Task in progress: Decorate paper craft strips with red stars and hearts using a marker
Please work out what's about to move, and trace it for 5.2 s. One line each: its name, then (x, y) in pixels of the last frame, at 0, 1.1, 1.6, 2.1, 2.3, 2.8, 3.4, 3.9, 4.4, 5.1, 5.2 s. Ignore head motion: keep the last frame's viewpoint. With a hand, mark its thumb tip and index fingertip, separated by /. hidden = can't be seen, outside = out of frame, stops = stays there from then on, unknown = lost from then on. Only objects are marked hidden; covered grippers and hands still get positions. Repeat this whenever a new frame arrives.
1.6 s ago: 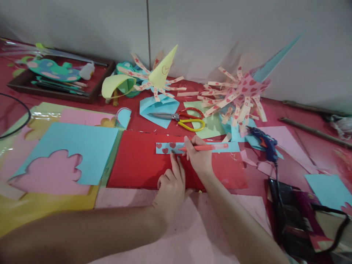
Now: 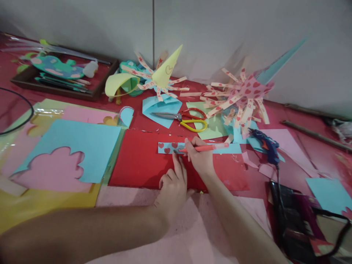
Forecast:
right hand: (186, 139)/(193, 152) (189, 137)/(195, 150) (189, 138)/(194, 151) (191, 139)/(194, 151) (191, 140)/(195, 152) (190, 141)/(195, 152) (201, 133)/(193, 148) (194, 134)/(198, 148) (191, 136)/(197, 149) stops

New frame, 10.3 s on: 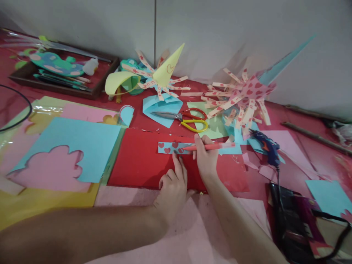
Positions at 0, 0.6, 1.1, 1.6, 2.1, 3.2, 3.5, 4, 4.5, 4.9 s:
red marker pen: (209, 147) (208, 147) (209, 147) (209, 147) (208, 147) (208, 147) (209, 147) (218, 148) (214, 148) (213, 147)
right hand: (197, 135)/(199, 149) (196, 136)/(199, 150) (197, 136)/(201, 150) (197, 136)/(200, 149) (196, 136)/(200, 150) (194, 137)/(199, 150) (196, 136)/(200, 149) (205, 135)/(205, 149) stops

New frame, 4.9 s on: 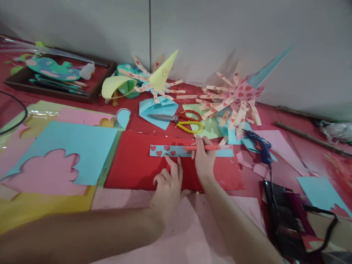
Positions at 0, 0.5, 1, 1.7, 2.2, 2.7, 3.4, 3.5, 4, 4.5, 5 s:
left hand: (185, 185)/(178, 159) (185, 186)/(185, 167) (186, 186)/(186, 166) (186, 186)/(185, 166) (186, 185)/(183, 166) (186, 186)/(183, 166) (187, 186)/(184, 166) (188, 186)/(184, 165) (188, 186)/(181, 168) (187, 187)/(185, 165) (186, 186)/(183, 166)
right hand: (198, 136)/(197, 148) (200, 135)/(199, 149) (199, 137)/(198, 151) (194, 134)/(193, 147) (192, 136)/(194, 149) (192, 136)/(194, 149) (189, 136)/(192, 149) (188, 136)/(191, 149) (190, 139)/(194, 150) (195, 137)/(197, 148) (192, 136)/(194, 149)

